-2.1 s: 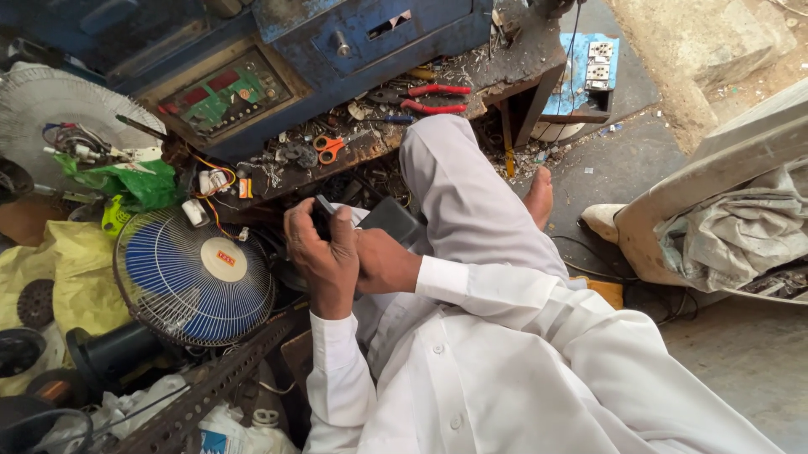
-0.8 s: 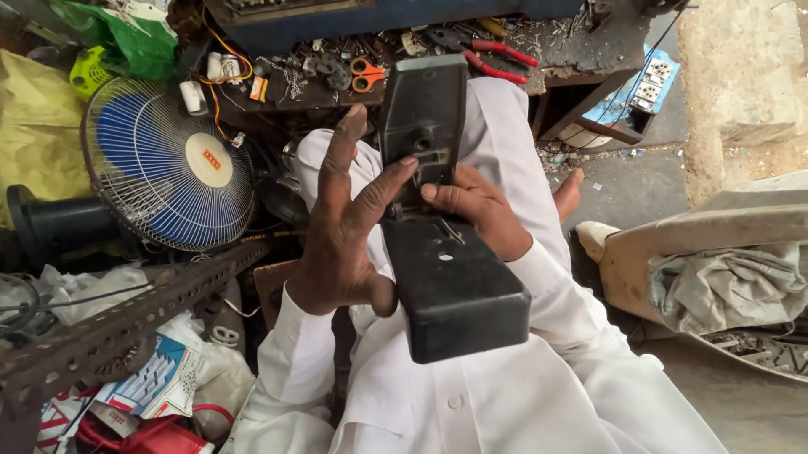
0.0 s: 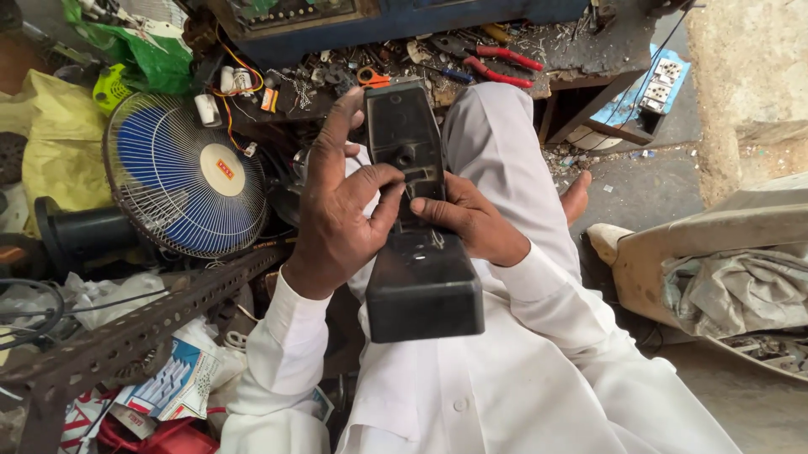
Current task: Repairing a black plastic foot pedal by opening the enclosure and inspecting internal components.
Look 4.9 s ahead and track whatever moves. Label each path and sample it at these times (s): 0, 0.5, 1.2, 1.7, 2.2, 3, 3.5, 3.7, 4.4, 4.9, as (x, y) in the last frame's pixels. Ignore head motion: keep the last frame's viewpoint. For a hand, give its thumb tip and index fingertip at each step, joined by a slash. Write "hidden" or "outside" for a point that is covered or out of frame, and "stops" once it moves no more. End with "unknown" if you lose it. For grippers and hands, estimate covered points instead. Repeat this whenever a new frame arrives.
black plastic foot pedal: (417, 233) (428, 239) (417, 252) (424, 251) (413, 247) (395, 240) (393, 250) (400, 251) (413, 243) (436, 251)
thin metal hinge pin: hidden hidden hidden hidden hidden (392, 200) (372, 213) (389, 215) (412, 196) (418, 205)
left hand: (401, 187)/(396, 177) (407, 201)/(404, 190) (379, 185)/(379, 146) (373, 160)/(385, 152) (368, 158)/(377, 150) (360, 154)/(368, 151) (358, 160)/(360, 147) (360, 161)/(364, 149) (379, 360)/(323, 193) (449, 282)/(397, 189)
right hand: (420, 202)/(401, 189) (426, 201)/(407, 186) (410, 218)/(397, 208) (418, 207)/(400, 181) (399, 215)/(403, 190) (410, 210)/(408, 183) (455, 327)/(391, 235) (410, 302)/(409, 248) (455, 254)/(451, 213) (449, 263)/(457, 219)

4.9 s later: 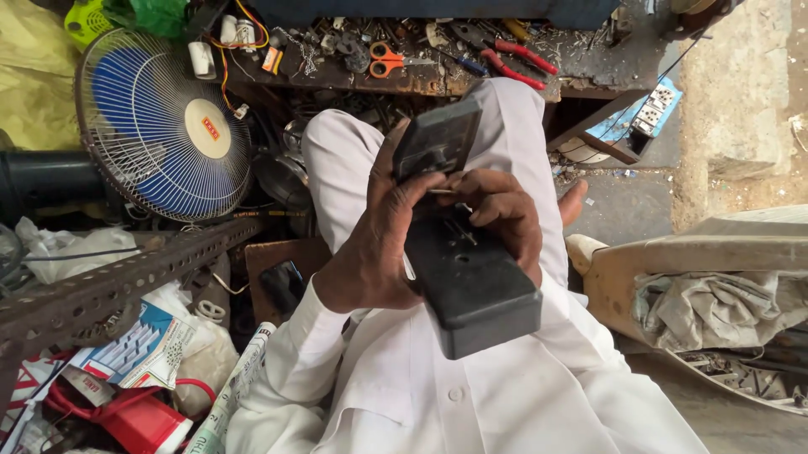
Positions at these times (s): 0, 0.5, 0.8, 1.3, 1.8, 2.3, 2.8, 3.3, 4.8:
black plastic foot pedal: (457, 242) (466, 246) (460, 264) (472, 278) (496, 294) (493, 280) (455, 258) (449, 260) (528, 245)
left hand: (462, 276)/(433, 171) (456, 275)/(455, 211) (451, 284)/(449, 206) (470, 293)/(471, 215) (488, 308)/(497, 217) (488, 299)/(491, 215) (437, 200)/(446, 188) (426, 204)/(428, 179) unknown
right hand: (467, 257)/(480, 213) (465, 266)/(477, 218) (485, 268)/(471, 231) (487, 283)/(489, 240) (514, 305)/(520, 259) (501, 308)/(507, 246) (489, 307)/(505, 232) (500, 317)/(507, 268) (499, 310)/(534, 237)

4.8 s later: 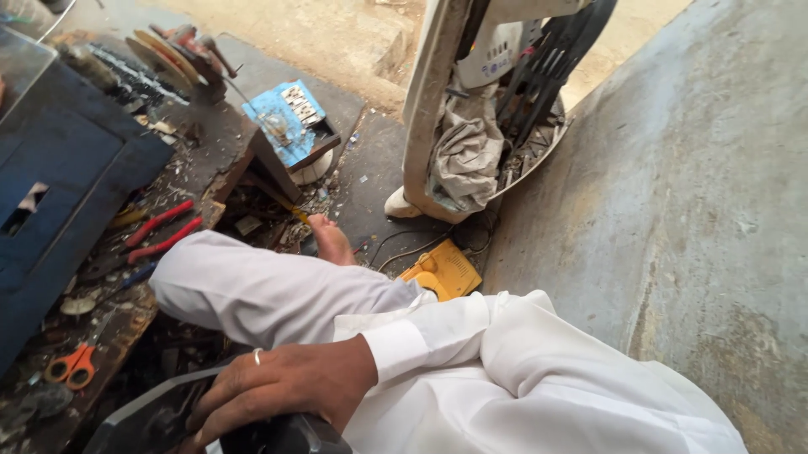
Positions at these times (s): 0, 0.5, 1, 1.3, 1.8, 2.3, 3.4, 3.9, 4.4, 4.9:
black plastic foot pedal: (234, 431) (258, 400) (284, 425) (294, 434) (291, 409) (277, 418) (273, 426) (277, 440) (262, 431) (250, 451)
right hand: outside/(221, 432) outside/(249, 412) (299, 449)/(239, 416) (314, 441)/(243, 420) (289, 415)/(239, 385) (281, 402)/(229, 350) (266, 418)/(198, 364) (276, 425)/(192, 377) (275, 428)/(195, 364) (280, 447)/(186, 420)

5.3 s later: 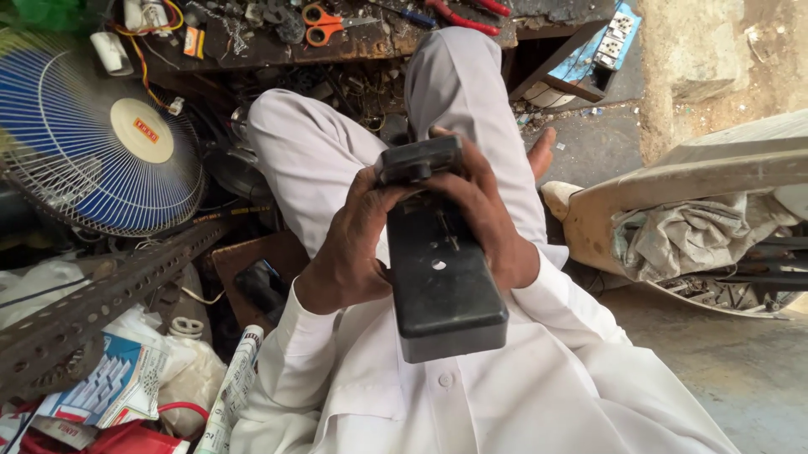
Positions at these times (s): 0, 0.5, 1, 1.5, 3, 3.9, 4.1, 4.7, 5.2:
black plastic foot pedal: (438, 248) (424, 264) (429, 253) (441, 259) (440, 273) (434, 264) (433, 269) (427, 262) (440, 243)
left hand: (432, 270)/(412, 178) (416, 269)/(397, 186) (425, 282)/(420, 207) (429, 281)/(432, 201) (450, 263)/(448, 200) (441, 254)/(434, 199) (438, 248)/(438, 201) (429, 246)/(431, 197) (443, 234)/(424, 161)
right hand: (442, 282)/(434, 176) (443, 299)/(459, 176) (462, 312)/(457, 185) (455, 313)/(465, 191) (442, 294)/(468, 168) (435, 294)/(473, 166) (426, 283)/(470, 162) (424, 296)/(474, 166) (433, 223)/(445, 168)

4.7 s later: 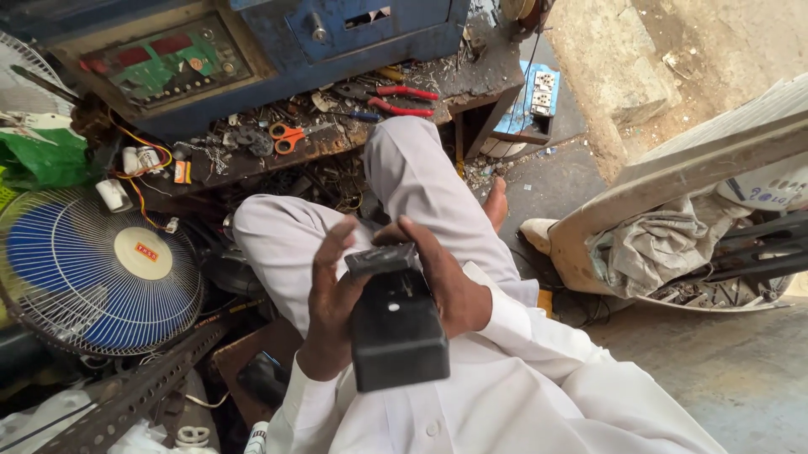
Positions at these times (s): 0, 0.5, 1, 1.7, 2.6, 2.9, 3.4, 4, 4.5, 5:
black plastic foot pedal: (394, 313) (402, 292) (395, 283) (394, 275) (395, 268) (407, 275) (396, 286) (380, 294) (386, 280) (394, 286)
left hand: (397, 297)/(383, 255) (405, 284)/(369, 226) (401, 284)/(361, 230) (401, 314)/(358, 234) (357, 358)/(343, 220) (403, 392)/(364, 218) (419, 320)/(363, 225) (380, 304)/(357, 236) (373, 283)/(355, 235) (364, 269)/(364, 228)
right hand: (400, 344)/(409, 222) (394, 277)/(391, 228) (392, 302)/(383, 227) (398, 294)/(384, 218) (400, 274)/(390, 202) (405, 264)/(398, 213) (400, 308)/(390, 220) (419, 340)/(388, 233) (430, 354)/(401, 232) (419, 345)/(408, 233)

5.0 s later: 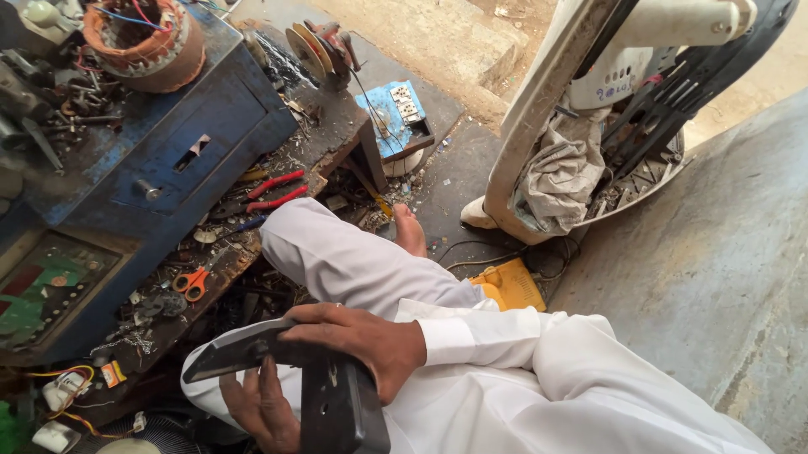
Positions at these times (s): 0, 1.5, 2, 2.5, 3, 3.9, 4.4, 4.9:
black plastic foot pedal: (316, 381) (321, 382) (328, 372) (318, 395) (295, 382) (300, 370) (287, 384) (282, 393)
left hand: (287, 382)/(263, 349) outside/(272, 340) (257, 448)/(272, 337) (235, 436)/(276, 332) (232, 451)/(260, 351) (251, 363)/(225, 362) (221, 442)/(238, 424) outside/(254, 442)
right hand: (365, 418)/(295, 332) (376, 417)/(301, 310) (374, 413)/(303, 304) (375, 403)/(309, 305) (336, 406)/(277, 316) (313, 385)/(272, 314) (327, 403)/(271, 314) (342, 418)/(275, 321)

